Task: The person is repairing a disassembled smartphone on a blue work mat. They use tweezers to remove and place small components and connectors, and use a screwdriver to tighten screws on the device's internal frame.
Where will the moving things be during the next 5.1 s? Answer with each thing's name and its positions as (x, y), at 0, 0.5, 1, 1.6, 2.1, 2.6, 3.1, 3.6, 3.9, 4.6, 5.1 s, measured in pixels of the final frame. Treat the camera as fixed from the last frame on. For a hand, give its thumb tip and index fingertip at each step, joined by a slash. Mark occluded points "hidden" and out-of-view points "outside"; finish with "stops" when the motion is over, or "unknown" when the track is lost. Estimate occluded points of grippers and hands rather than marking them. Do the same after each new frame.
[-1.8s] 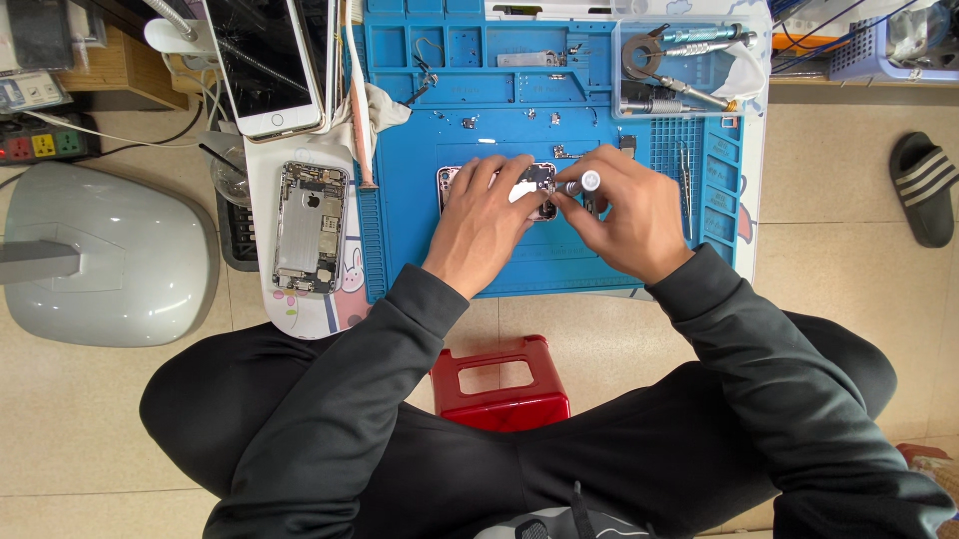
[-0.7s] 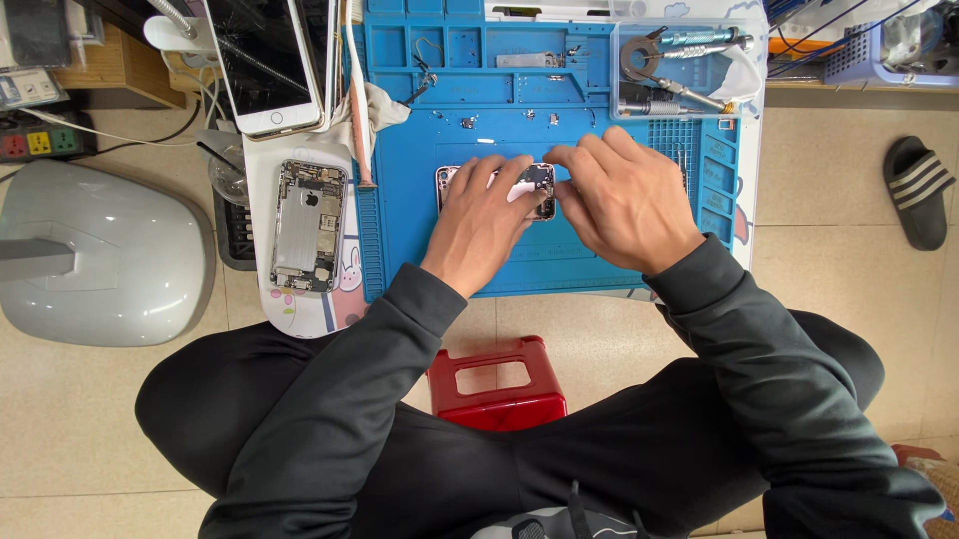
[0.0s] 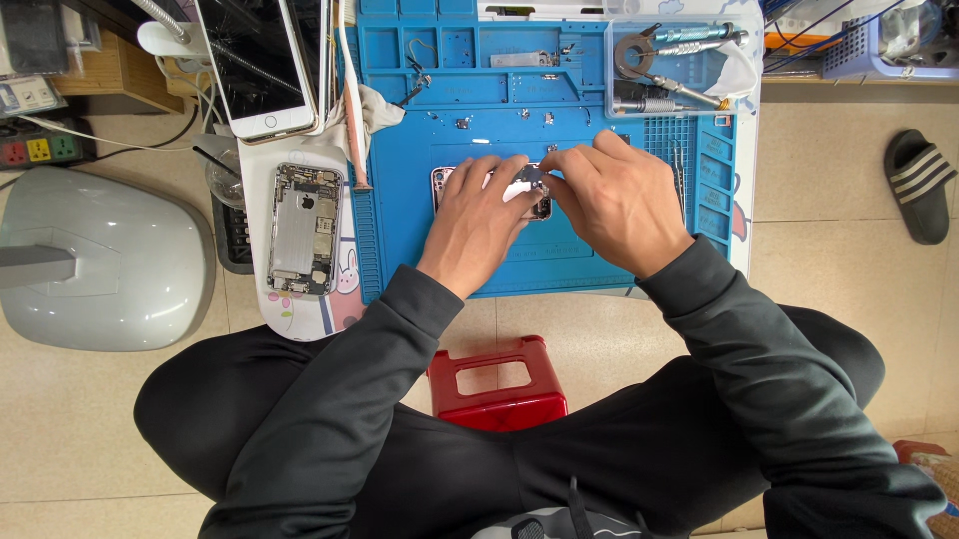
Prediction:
silver precision screwdriver: hidden hidden hidden hidden hidden hidden (580, 197) (721, 87) (716, 71) (700, 73) (688, 74)
left hand: (526, 216)/(538, 197) (524, 218)/(536, 198) (522, 219)/(535, 197) (520, 218)/(533, 194) (521, 218)/(534, 194) (522, 218)/(534, 194) (521, 218)/(536, 194) (500, 209)/(539, 186) (504, 211)/(543, 196) (503, 205)/(531, 197) (520, 207)/(520, 193)
right hand: (553, 174)/(552, 166) (557, 168)/(548, 164) (557, 184)/(553, 165) (555, 196)/(564, 193) (557, 193)/(566, 191) (558, 191)/(565, 194) (572, 199)/(578, 196) (712, 84)/(722, 72) (707, 72)/(712, 57) (675, 91)/(679, 76) (564, 202)/(566, 189)

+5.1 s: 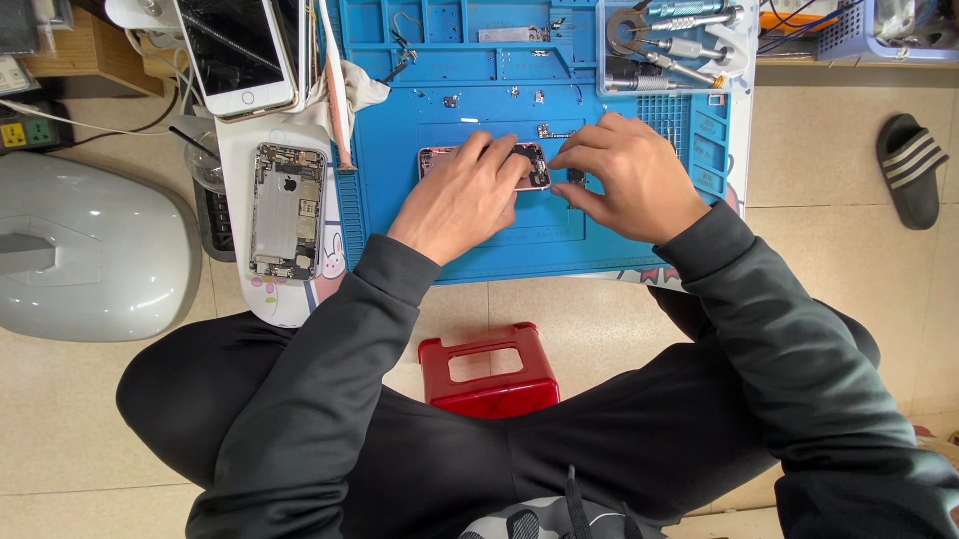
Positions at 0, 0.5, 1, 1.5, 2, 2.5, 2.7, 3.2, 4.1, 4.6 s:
black rectangular phone component: hidden hidden hidden hidden (459, 224) (459, 224) (458, 223) (461, 223) (559, 162) (530, 178)
left hand: (510, 188)/(510, 173) (512, 189)/(518, 168) (501, 199)/(511, 180) (474, 201)/(472, 192) (452, 211)/(434, 212) (444, 208)/(427, 212) (448, 208)/(428, 215) (447, 204)/(437, 204) (544, 168)/(552, 179) (509, 203)/(502, 208)
right hand: (555, 182)/(556, 168) (553, 181)/(555, 169) (612, 143)/(622, 144) (615, 177)/(618, 174) (473, 250)/(471, 248) (469, 234)/(471, 232) (474, 223)/(471, 222) (477, 225)/(470, 220) (568, 160)/(567, 144) (535, 169)/(532, 168)

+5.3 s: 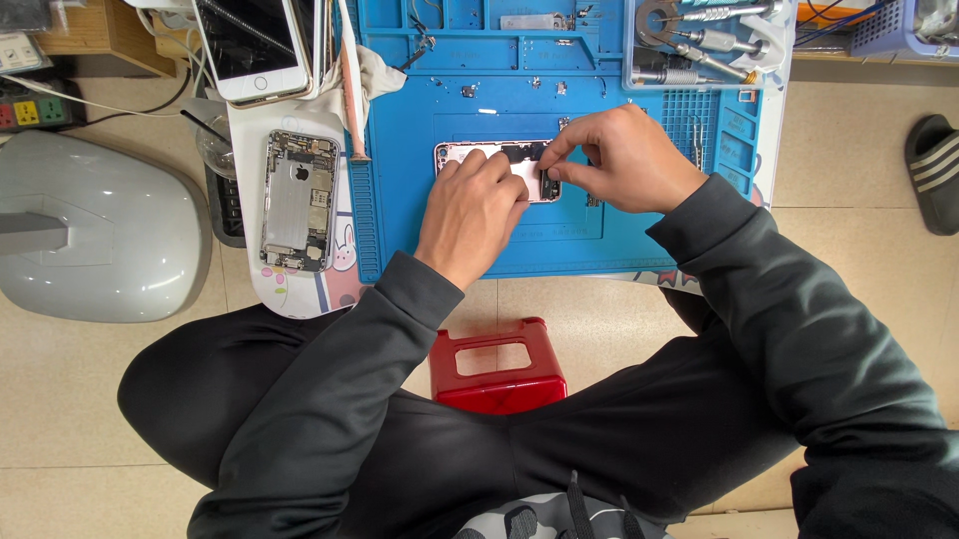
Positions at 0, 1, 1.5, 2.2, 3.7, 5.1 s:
left hand: (522, 196)/(518, 200) (518, 197)/(540, 199) (515, 198)/(538, 198) (515, 197)/(538, 197) (513, 197)/(535, 195) (508, 190)/(525, 190)
right hand: (554, 167)/(545, 166) (555, 163)/(556, 155) (561, 177)/(561, 168) (563, 180)/(557, 173) (557, 184)/(556, 169) (564, 178)/(564, 175)

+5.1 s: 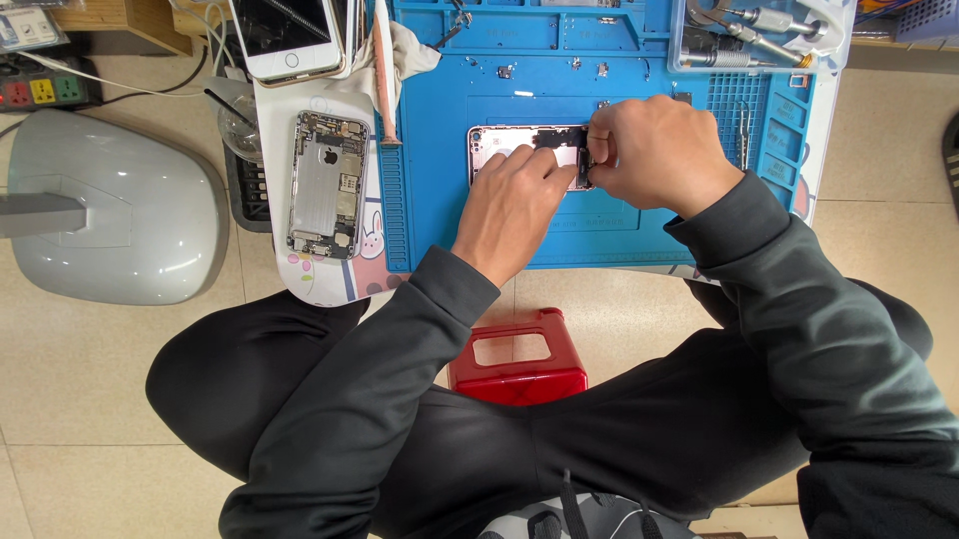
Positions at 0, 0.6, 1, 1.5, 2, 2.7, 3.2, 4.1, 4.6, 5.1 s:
curved metal tweezers: (745, 144) (745, 144) (745, 144) (745, 144) (745, 143) (746, 142) (670, 187) (656, 196) (662, 194) (669, 188)
left hand: (544, 178)/(561, 179) (551, 182)/(575, 183) (549, 181)/(576, 181) (549, 182)/(579, 176) (575, 187)/(573, 175) (570, 196)/(573, 187) (570, 200)/(584, 181) (561, 195)/(583, 183) stops
right hand: (602, 167)/(603, 163) (601, 166)/(605, 169) (603, 165)/(611, 165) (593, 170)/(615, 166) (712, 104)/(737, 97) (740, 158)/(751, 160) (683, 186)/(668, 184) (642, 181)/(639, 182) (647, 175)/(636, 180) (651, 175)/(645, 175)

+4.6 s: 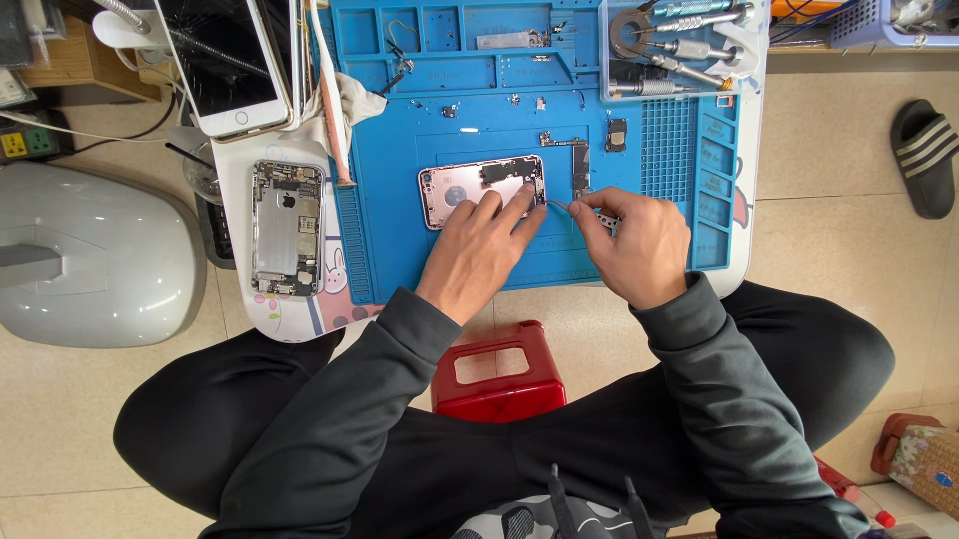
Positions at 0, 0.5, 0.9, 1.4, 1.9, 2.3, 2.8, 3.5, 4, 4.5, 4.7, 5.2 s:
curved metal tweezers: (601, 217) (605, 212) (598, 216) (598, 215) (598, 216) (598, 216) (599, 214) (589, 189) (563, 230) (572, 227) (567, 231) (574, 220)
left hand: (510, 221)/(539, 209) (509, 226)/(536, 212) (509, 228)/(537, 210) (508, 228)/(537, 211) (508, 229)/(537, 210) (507, 228)/(536, 211) (511, 233)/(538, 210) (524, 236)/(527, 213) (514, 235)/(520, 212) (512, 233)/(523, 206) (513, 231)/(522, 204) (520, 230)/(526, 206)
right hand: (588, 200)/(579, 204) (590, 200)/(585, 200) (582, 207)/(581, 207) (581, 206)/(578, 206) (579, 207)/(579, 207) (581, 205)/(579, 205) (580, 203)/(579, 205) (589, 187)/(578, 181) (553, 227)/(542, 207) (559, 225)/(542, 203) (554, 230)/(533, 206) (551, 221)/(545, 200)

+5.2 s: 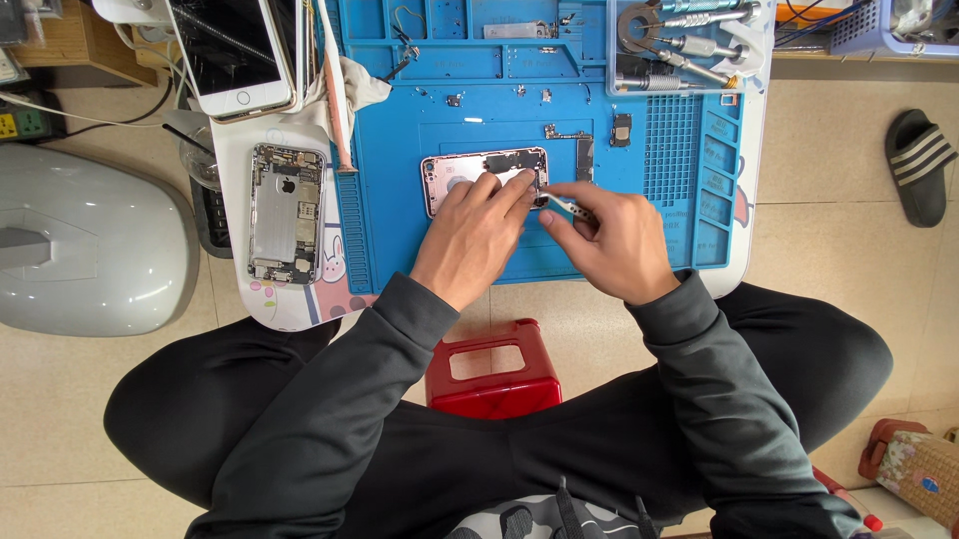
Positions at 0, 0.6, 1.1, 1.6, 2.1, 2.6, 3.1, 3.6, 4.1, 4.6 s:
curved metal tweezers: (578, 213) (617, 199) (661, 200) (682, 183) (689, 152) (649, 161) (570, 231) (508, 262) (509, 261) (568, 248)
small dark metal bracket: hidden hidden hidden hidden hidden hidden hidden (453, 257) (455, 249) (511, 209)
left hand: (523, 222)/(529, 198) (517, 216)/(532, 199) (511, 208)/(530, 199) (510, 203)/(515, 210) (506, 205)/(519, 205) (504, 206)/(518, 198) (498, 208)/(513, 194) (439, 185)/(447, 186) (460, 194)/(456, 189) (498, 198)/(503, 209)
right hand: (555, 214)/(549, 193) (626, 183)/(590, 177) (614, 167)/(615, 151) (627, 167)/(628, 138) (654, 146)/(635, 141) (612, 159)/(597, 159) (529, 242)/(529, 234) (478, 271)/(476, 257) (482, 265)/(478, 255) (534, 230)/(529, 233)

